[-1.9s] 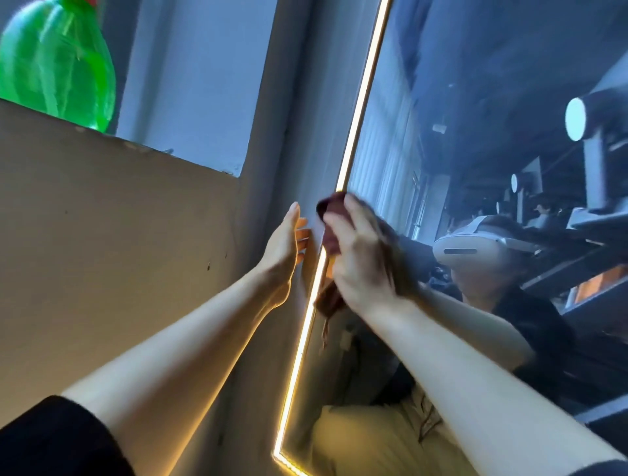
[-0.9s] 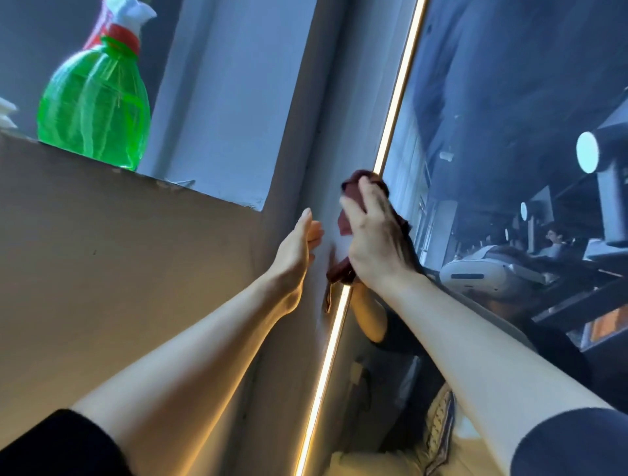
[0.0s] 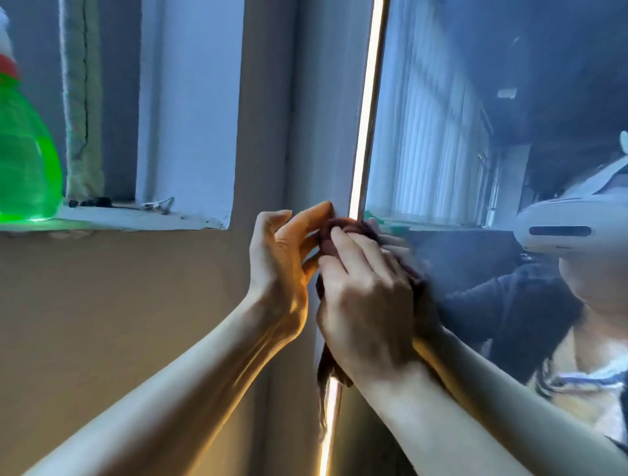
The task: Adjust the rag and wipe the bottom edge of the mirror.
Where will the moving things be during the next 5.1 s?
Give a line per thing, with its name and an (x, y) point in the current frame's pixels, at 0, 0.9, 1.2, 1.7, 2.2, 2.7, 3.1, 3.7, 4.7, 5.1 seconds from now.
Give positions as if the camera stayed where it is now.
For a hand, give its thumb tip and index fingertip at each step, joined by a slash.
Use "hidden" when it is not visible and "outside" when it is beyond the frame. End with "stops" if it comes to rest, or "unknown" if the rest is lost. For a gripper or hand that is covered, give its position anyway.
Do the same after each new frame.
dark red rag: (348, 285) (357, 95) (356, 82) (369, 89) (376, 68) outside outside outside outside outside
left hand: (285, 215)/(335, 211) (289, 122)/(314, 134) (281, 106)/(296, 128) (302, 66)/(317, 60) (312, 34)/(333, 49) outside outside outside outside outside
right hand: (340, 250)/(331, 246) (326, 110)/(325, 98) (336, 102)/(329, 85) (360, 115)/(352, 79) (359, 91)/(351, 65) outside outside outside outside outside

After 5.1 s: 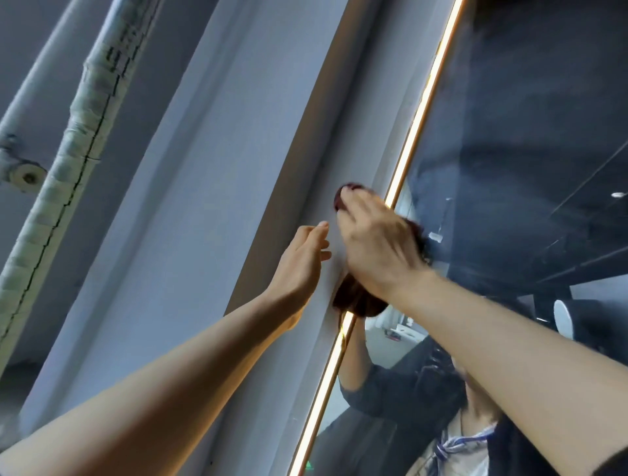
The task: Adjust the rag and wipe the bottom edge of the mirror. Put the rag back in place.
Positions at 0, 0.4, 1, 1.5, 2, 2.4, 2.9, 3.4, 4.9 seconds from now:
dark red rag: (365, 253) (384, 200) (404, 168) (414, 132) (416, 99) (363, 241) outside outside hidden
left hand: (324, 220)/(334, 233) (345, 174)/(353, 187) (372, 119)/(374, 134) (383, 83)/(384, 100) (365, 103)/(375, 118) (299, 234)/(315, 241) outside outside unknown
right hand: (356, 224)/(352, 214) (380, 164)/(376, 145) (396, 136)/(391, 113) (404, 88)/(406, 68) (407, 56)/(408, 48) (344, 207)/(335, 204) outside outside unknown

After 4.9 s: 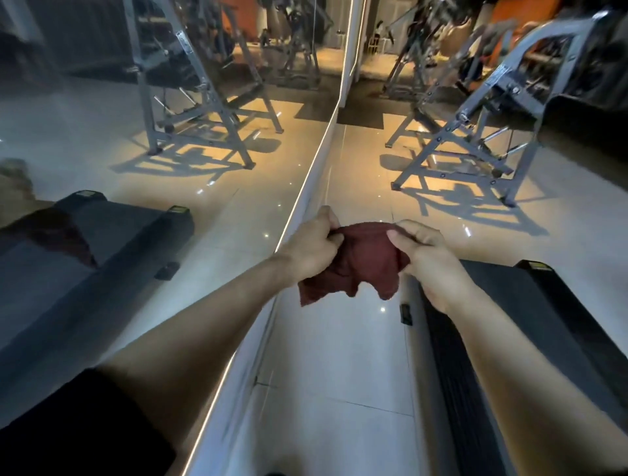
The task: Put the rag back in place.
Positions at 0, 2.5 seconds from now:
dark red rag: (361, 259) (434, 104)
left hand: (338, 235)/(337, 236) (430, 98)/(430, 101)
right hand: (389, 233)/(378, 239) (446, 101)/(442, 101)

